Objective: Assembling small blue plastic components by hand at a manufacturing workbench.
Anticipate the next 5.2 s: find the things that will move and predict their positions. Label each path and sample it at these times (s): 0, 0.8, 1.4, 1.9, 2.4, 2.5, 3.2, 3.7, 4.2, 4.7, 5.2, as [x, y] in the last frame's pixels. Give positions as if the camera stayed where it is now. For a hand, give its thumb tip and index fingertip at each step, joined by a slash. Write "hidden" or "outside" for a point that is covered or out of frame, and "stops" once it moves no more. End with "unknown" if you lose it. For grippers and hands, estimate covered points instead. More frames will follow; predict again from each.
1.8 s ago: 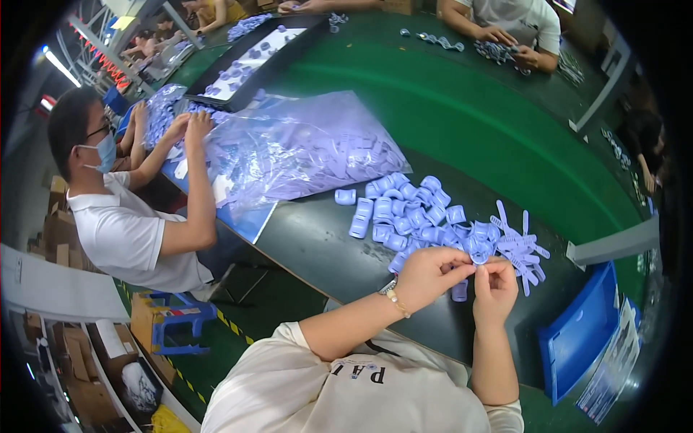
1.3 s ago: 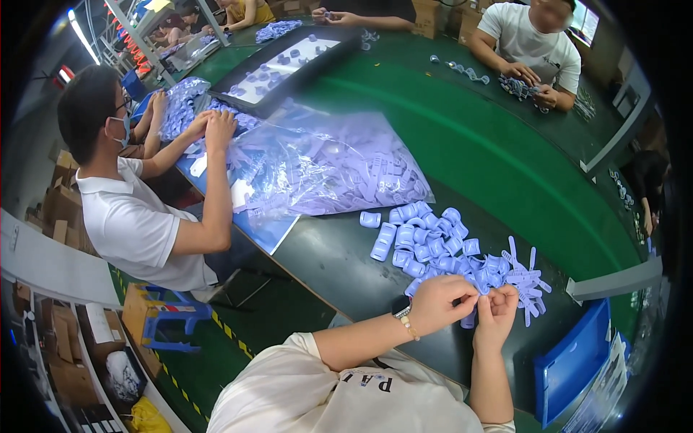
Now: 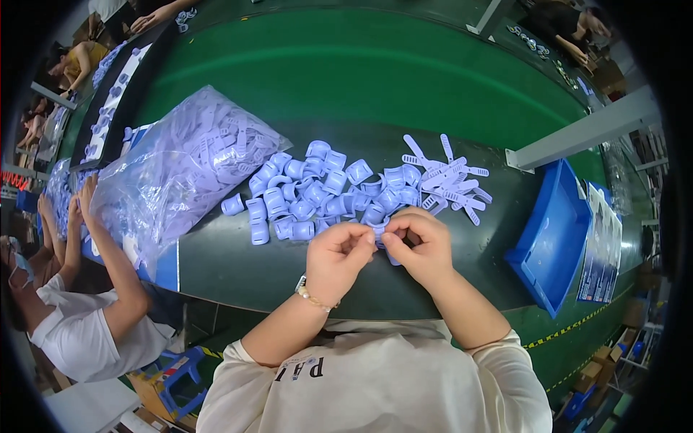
blue plastic ring clip with strap: [379, 232] [382, 223] [395, 224] [398, 227] [520, 243] [553, 246] [540, 244] stops
curved blue plastic shell: [396, 252] [396, 252] [396, 252] [396, 252] [396, 252] [396, 252] [396, 252] [391, 245] [411, 229] [408, 200] [387, 193]
slotted lavender plastic strap: hidden hidden hidden hidden hidden hidden [463, 205] [460, 218] [475, 226] [454, 214] [435, 178]
left hand: [371, 235]/[372, 235] [369, 238]/[378, 225] [385, 254]/[386, 240] [387, 258]/[391, 232] [365, 248]/[375, 242] [368, 252]/[379, 245] [366, 239]/[372, 226] [387, 257]/[387, 237] [408, 239]/[404, 230] [410, 205]/[421, 202] [388, 192]/[390, 172]
right hand: [387, 235]/[390, 232] [384, 234]/[392, 227] [388, 243]/[401, 229] [391, 238]/[400, 228] [522, 254]/[530, 255] [550, 256]/[558, 259] [465, 241]/[472, 221] [466, 231]/[472, 227] [473, 235]/[476, 231] [470, 214]/[469, 205] [438, 188]/[436, 156]

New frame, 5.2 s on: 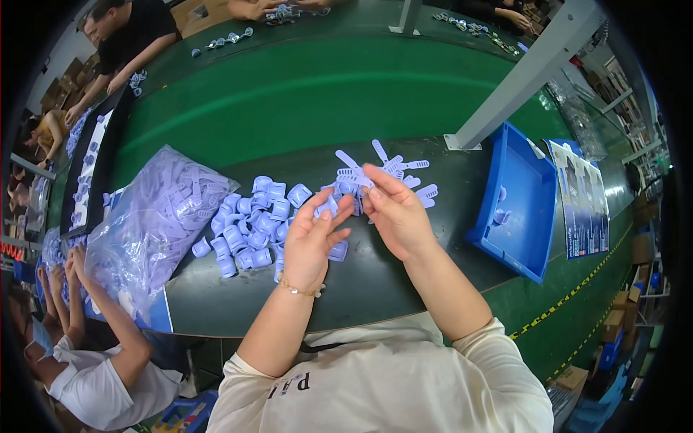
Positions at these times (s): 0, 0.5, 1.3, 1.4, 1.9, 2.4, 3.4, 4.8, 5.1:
curved blue plastic shell: [326, 209] [324, 216] [331, 213] [331, 213] [324, 206] [326, 206] [328, 210] [330, 221] [335, 223]
slotted lavender plastic strap: [366, 184] [371, 191] [343, 223] [345, 220] [341, 228] stops
left hand: [326, 208]/[328, 189] [315, 211]/[320, 189] [332, 221]/[339, 195] [330, 220]/[335, 199] [321, 216]/[320, 201] [322, 216]/[320, 202] [329, 221]/[322, 192] [325, 229]/[329, 215] [332, 234]/[324, 221]
right hand: [369, 192]/[364, 163] [374, 201]/[368, 195] [350, 230]/[343, 235] [352, 226]/[347, 230] [346, 235]/[347, 242] [348, 233]/[349, 242] [349, 234]/[348, 235] [344, 227]/[340, 229] [344, 229]/[340, 228]

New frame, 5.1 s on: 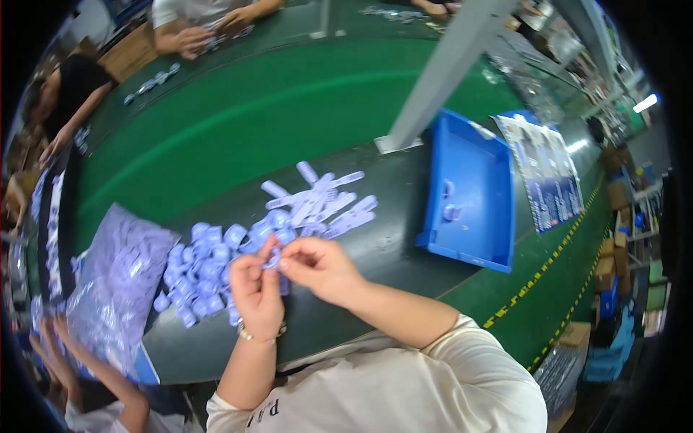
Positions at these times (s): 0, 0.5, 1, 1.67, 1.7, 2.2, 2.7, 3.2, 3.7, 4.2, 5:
curved blue plastic shell: [272, 260] [280, 257] [271, 249] [283, 251] [283, 251] [285, 256] [277, 259] [279, 262] [284, 267] [282, 276] [290, 284]
slotted lavender plastic strap: [277, 261] [285, 255] [285, 265] [287, 263] [287, 264] [287, 280] [285, 278] [292, 275] [301, 261] [290, 257] [289, 268]
left hand: [273, 270]/[261, 260] [275, 267]/[265, 261] [275, 262]/[270, 230] [294, 271]/[280, 233] [295, 272]/[281, 233] [280, 258]/[285, 234] [271, 254]/[278, 246] [276, 260]/[286, 259] [284, 260]/[292, 266] [273, 272]/[277, 242] [291, 297]/[290, 237]
right hand: [281, 264]/[279, 264] [288, 261]/[286, 252] [290, 270]/[290, 260] [298, 253]/[300, 251] [299, 252]/[300, 251] [299, 249]/[302, 248] [293, 255]/[288, 252] [294, 256]/[283, 249] [307, 236]/[299, 229] [287, 269]/[277, 235] [288, 276]/[277, 247]

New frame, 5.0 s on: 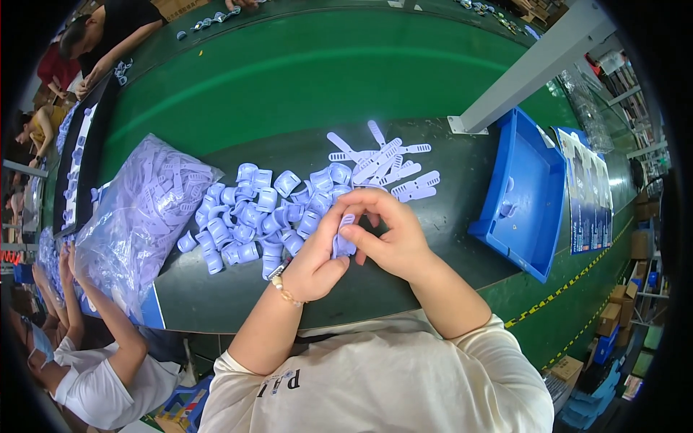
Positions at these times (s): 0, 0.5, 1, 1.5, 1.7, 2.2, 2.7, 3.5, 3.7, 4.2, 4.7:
curved blue plastic shell: [343, 245] [356, 225] [343, 226] [336, 220] [335, 219] [336, 216] [336, 217] [333, 219] [332, 218] [338, 225] [334, 236]
slotted lavender plastic strap: [345, 227] [359, 212] [346, 209] [337, 212] [334, 213] [332, 214] [333, 214] [330, 218] [329, 218] [335, 223] [336, 237]
left hand: [338, 260]/[353, 194] [354, 236]/[360, 224] [344, 234]/[345, 226] [340, 228]/[335, 226] [337, 230]/[330, 229] [336, 228]/[328, 224] [336, 228]/[329, 221] [336, 226]/[328, 223] [335, 225]/[327, 222] [338, 224]/[337, 215] [336, 237]/[334, 229]
right hand: [343, 236]/[338, 202] [362, 207]/[365, 194] [355, 213]/[353, 197] [346, 224]/[348, 214] [346, 228]/[347, 219] [344, 233]/[345, 220] [344, 230]/[345, 217] [343, 226]/[345, 214] [342, 226]/[344, 215] [342, 227]/[338, 209] [348, 231]/[341, 230]

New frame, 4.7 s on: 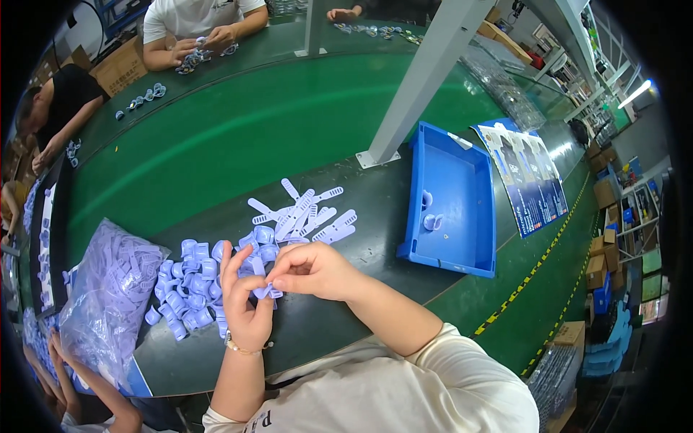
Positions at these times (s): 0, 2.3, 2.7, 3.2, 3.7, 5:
curved blue plastic shell: [266, 290] [267, 261] [263, 265] [277, 272] [279, 267] [280, 263]
slotted lavender plastic strap: [267, 290] [275, 275] [273, 276] [277, 271] [279, 264] [280, 260]
left hand: [270, 290]/[266, 284] [263, 278]/[265, 274] [256, 272]/[262, 267] [269, 272]/[268, 272] [274, 275]/[271, 269] [275, 279]/[273, 272]
right hand: [275, 283]/[270, 283] [283, 270]/[284, 267] [286, 274]/[282, 271] [281, 275]/[283, 268] [280, 264]/[284, 256] [283, 256]/[285, 254]

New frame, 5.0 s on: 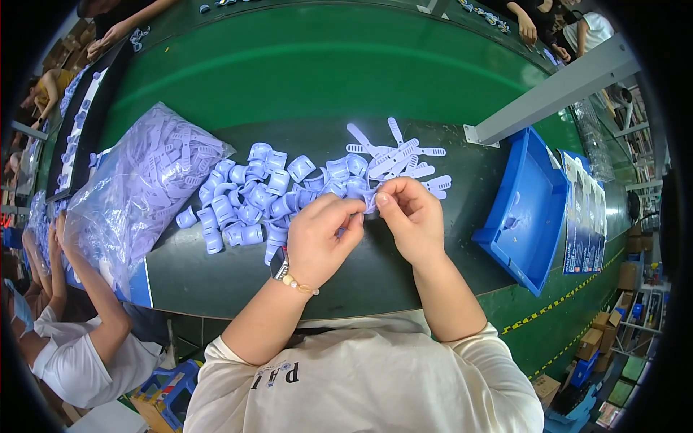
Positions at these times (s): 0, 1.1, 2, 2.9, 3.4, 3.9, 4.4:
curved blue plastic shell: [369, 202] [364, 204] [362, 203] [355, 196] [483, 148] [523, 185] [553, 220]
slotted lavender plastic strap: [370, 199] [364, 202] [362, 203] [354, 197] [482, 155] [522, 188] [553, 220]
slotted lavender plastic strap: hidden hidden hidden [431, 197] [431, 197] [431, 197] [406, 195]
left hand: [356, 218]/[359, 210] [359, 217]/[354, 210] [353, 212]/[351, 207] [343, 203]/[346, 201] [343, 207]/[348, 203] [331, 206]/[338, 203] [342, 215]/[335, 213]
right hand: [376, 196]/[378, 195] [369, 202]/[372, 200] [369, 197]/[366, 201] [360, 207]/[363, 203] [488, 163]/[480, 146] [543, 196]/[530, 163] [416, 205]/[417, 188]

